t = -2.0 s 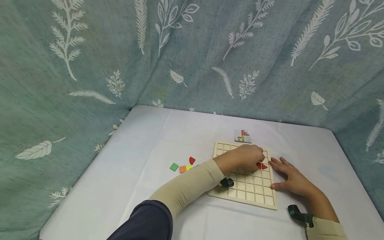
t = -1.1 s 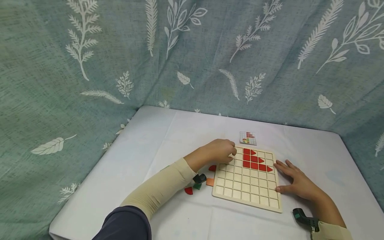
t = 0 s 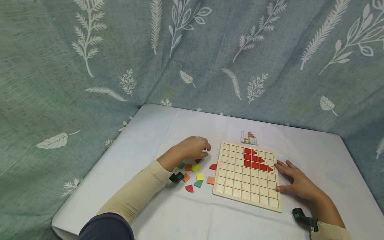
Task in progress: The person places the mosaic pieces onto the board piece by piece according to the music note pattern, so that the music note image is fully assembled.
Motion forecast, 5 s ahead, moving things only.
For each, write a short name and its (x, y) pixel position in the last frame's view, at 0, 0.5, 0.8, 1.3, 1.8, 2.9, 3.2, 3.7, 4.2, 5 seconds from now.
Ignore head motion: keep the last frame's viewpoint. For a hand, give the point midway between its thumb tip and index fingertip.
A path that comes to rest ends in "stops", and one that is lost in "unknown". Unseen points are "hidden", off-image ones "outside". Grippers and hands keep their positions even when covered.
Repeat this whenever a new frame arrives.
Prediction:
orange square tile: (188, 167) (188, 167) (188, 167) (188, 167) (189, 167) (193, 163) (200, 162) (228, 168) (238, 170) (247, 172)
left hand: (201, 153) (194, 156) (188, 156) (184, 161) (184, 168) (187, 163) (195, 162) (221, 168) (232, 170) (239, 171)

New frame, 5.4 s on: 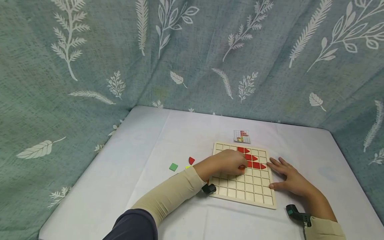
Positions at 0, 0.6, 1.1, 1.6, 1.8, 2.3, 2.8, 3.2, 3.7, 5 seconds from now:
left hand: (235, 170) (235, 172) (234, 173) (232, 172) (231, 171) (217, 165) (206, 163) (196, 163) (188, 165) (173, 168)

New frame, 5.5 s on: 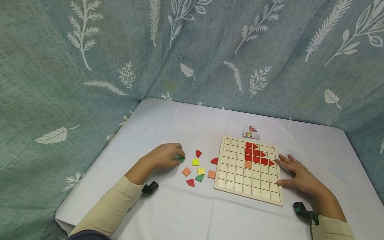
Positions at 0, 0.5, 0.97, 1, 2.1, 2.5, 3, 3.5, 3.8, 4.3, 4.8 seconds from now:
green square tile: (180, 158) (183, 156) (191, 152) (192, 152) (234, 168) (243, 170) (249, 173) stops
left hand: (176, 160) (178, 158) (185, 153) (186, 153) (226, 169) (234, 171) (239, 174) stops

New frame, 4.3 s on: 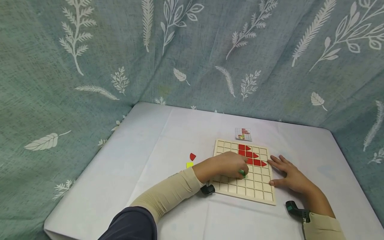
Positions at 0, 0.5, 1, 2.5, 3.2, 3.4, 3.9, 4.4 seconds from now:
orange square tile: hidden hidden hidden (207, 178) (204, 174) (209, 170) (224, 174) (238, 180)
left hand: (236, 177) (235, 176) (233, 176) (195, 180) (196, 174) (200, 171) (214, 175) (226, 179)

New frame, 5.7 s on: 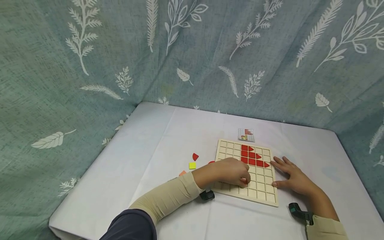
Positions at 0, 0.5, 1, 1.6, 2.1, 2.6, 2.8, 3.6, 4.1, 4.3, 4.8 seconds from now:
left hand: (238, 186) (234, 182) (223, 170) (189, 154) (179, 156) (186, 160) (197, 161) (198, 159) (198, 157) (199, 158) (202, 158)

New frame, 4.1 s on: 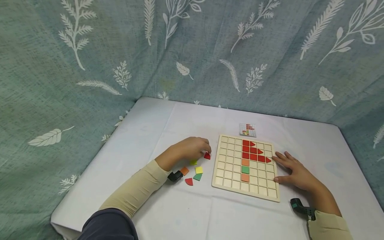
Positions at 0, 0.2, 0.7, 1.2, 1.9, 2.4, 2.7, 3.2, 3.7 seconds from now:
red quarter-circle tile: (208, 156) (208, 157) (208, 153) (203, 154) (206, 154) (207, 154) (209, 154) (224, 167) (235, 181)
left hand: (199, 153) (200, 154) (203, 154) (195, 155) (197, 155) (200, 154) (202, 156) (216, 169) (226, 181)

